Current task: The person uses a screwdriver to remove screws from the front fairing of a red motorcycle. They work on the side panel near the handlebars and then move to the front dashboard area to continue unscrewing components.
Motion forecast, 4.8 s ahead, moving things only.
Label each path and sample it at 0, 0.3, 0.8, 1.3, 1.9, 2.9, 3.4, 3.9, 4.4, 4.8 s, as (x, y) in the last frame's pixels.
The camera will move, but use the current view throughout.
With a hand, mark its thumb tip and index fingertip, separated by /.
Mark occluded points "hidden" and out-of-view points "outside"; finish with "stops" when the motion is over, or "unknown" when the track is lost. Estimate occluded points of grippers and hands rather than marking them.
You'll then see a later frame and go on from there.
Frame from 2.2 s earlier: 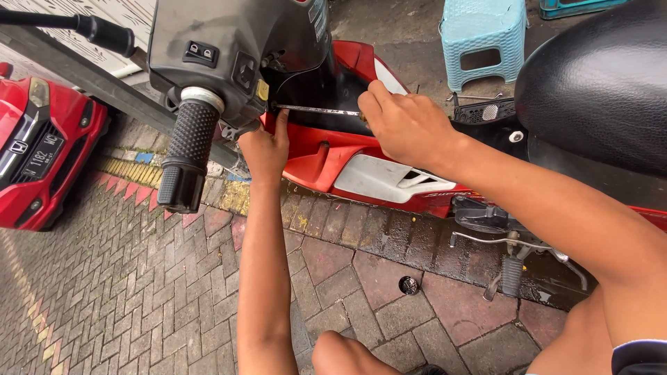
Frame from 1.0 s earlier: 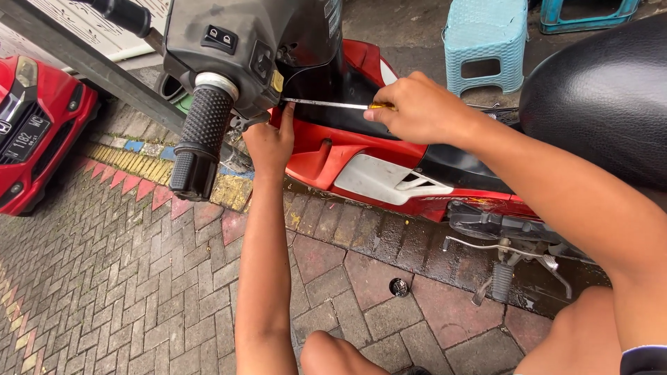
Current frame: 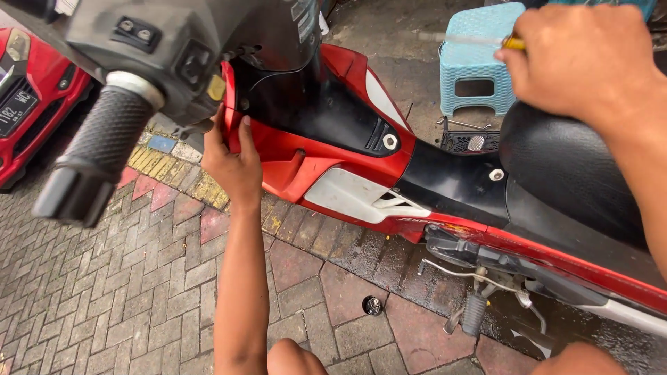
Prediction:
long screwdriver with yellow handle: (490, 41) (459, 88) (467, 94) (468, 90) (470, 89) (471, 92) (478, 87) (347, 116) (315, 122) (312, 124)
left hand: (241, 119)/(222, 109) (237, 117)/(219, 108) (238, 119)/(219, 110) (234, 119)/(222, 118) (229, 105)/(220, 131) (225, 107)/(223, 97) (248, 120)/(231, 110) (243, 116)/(232, 110) (249, 123)/(245, 106) (260, 127)/(257, 117)
right hand: (501, 57)/(535, 46) (480, 98)/(500, 86) (482, 97)/(508, 89) (486, 95)/(511, 86) (489, 96)/(515, 90) (492, 98)/(518, 88) (500, 92)/(521, 84) (382, 127)/(377, 109) (342, 134)/(338, 122) (338, 136)/(336, 123)

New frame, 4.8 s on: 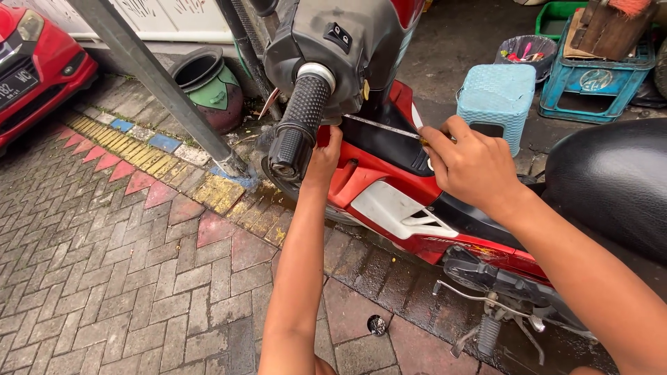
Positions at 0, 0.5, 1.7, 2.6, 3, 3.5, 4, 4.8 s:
long screwdriver with yellow handle: (404, 133) (404, 135) (403, 135) (459, 119) (407, 140) (395, 140) (388, 143) (388, 147)
left hand: (327, 133)/(327, 124) (323, 126)/(322, 114) (321, 125)/(308, 115) (340, 125)/(309, 111) (332, 132)/(325, 118) (334, 121)/(314, 117) (334, 115)/(313, 108) (330, 114)/(307, 109)
right hand: (428, 146)/(426, 135) (429, 147)/(424, 139) (431, 142)/(424, 137) (443, 152)/(438, 150) (406, 160)/(404, 139) (398, 158)/(397, 147) (395, 161)/(399, 151) (405, 161)/(404, 156)

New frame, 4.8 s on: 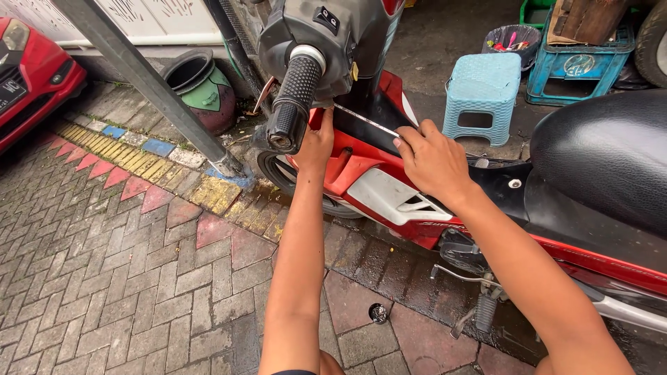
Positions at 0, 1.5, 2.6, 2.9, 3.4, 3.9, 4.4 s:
long screwdriver with yellow handle: (384, 129) (391, 123) (388, 133) (392, 127) (393, 118) stops
left hand: (326, 100)/(303, 96) (324, 110)/(307, 107) (323, 104)/(310, 108) (322, 108)/(311, 110) (321, 109)/(313, 112) (322, 106)/(314, 106) (324, 108)/(314, 104)
right hand: (400, 141)/(399, 137) (405, 129)/(407, 124) (410, 153)/(408, 139) (414, 134)/(404, 138) (415, 121)/(404, 108) (417, 134)/(425, 119) (420, 127)/(433, 119)

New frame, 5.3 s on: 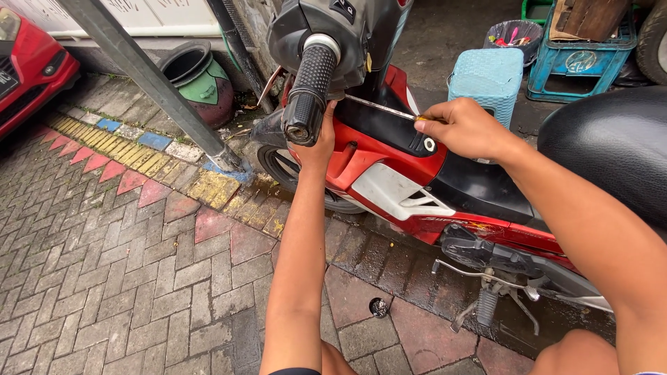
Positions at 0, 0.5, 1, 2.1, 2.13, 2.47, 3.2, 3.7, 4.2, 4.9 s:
long screwdriver with yellow handle: (402, 115) (405, 114) (445, 142) (561, 36) (571, 18) outside outside outside outside outside
left hand: (329, 97)/(321, 95) (332, 100)/(319, 98) (323, 84)/(314, 81) outside outside outside outside outside outside outside
right hand: (422, 122)/(420, 126) (422, 126)/(426, 127) (469, 161)/(466, 153) (652, 65)/(624, 96) outside/(640, 85) outside/(665, 63) unknown

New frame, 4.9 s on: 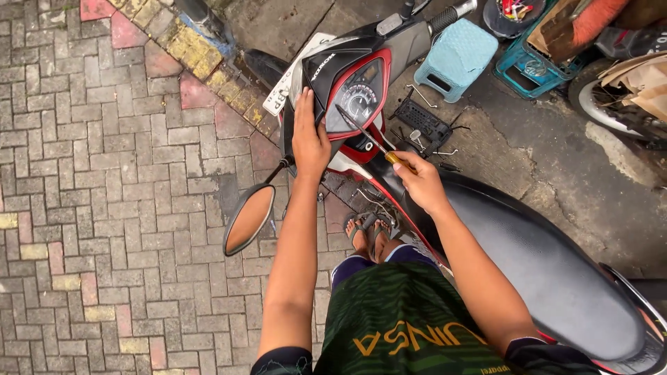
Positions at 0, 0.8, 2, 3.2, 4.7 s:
long screwdriver with yellow handle: (375, 141) (377, 138) (370, 150) (417, 150) (397, 156)
left hand: (321, 120)/(312, 92) (319, 122)/(308, 98) (324, 126)/(311, 110) (358, 136)/(348, 119) (371, 151)/(356, 145)
right hand: (398, 165)/(395, 156) (394, 163)/(393, 151) (390, 170)/(383, 154) (433, 161)/(418, 147) (414, 173)/(400, 160)

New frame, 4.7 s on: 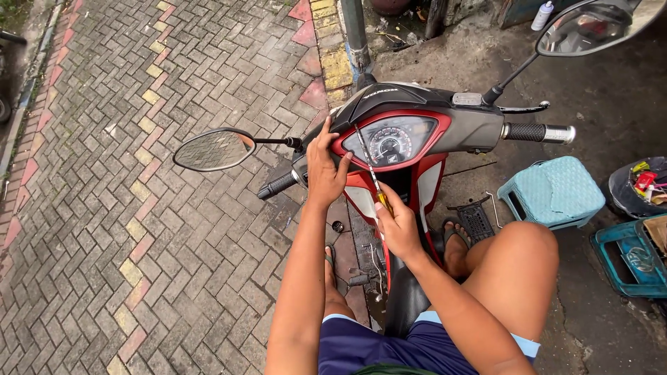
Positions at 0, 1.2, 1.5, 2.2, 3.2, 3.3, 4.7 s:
long screwdriver with yellow handle: (375, 179) (371, 179) (371, 179) (370, 181) (366, 182) (366, 182) (356, 184)
left hand: (351, 154)/(338, 135) (356, 157)/(350, 150) (355, 157)/(350, 151) (355, 159)/(349, 152) (354, 157)/(348, 152) (354, 157)/(349, 153) (366, 165)/(359, 176)
right hand: (380, 206)/(376, 186) (376, 208)/(372, 188) (375, 209)/(373, 189) (370, 208)/(373, 185) (372, 197)/(358, 184) (372, 198)/(359, 185) (356, 231)/(345, 214)

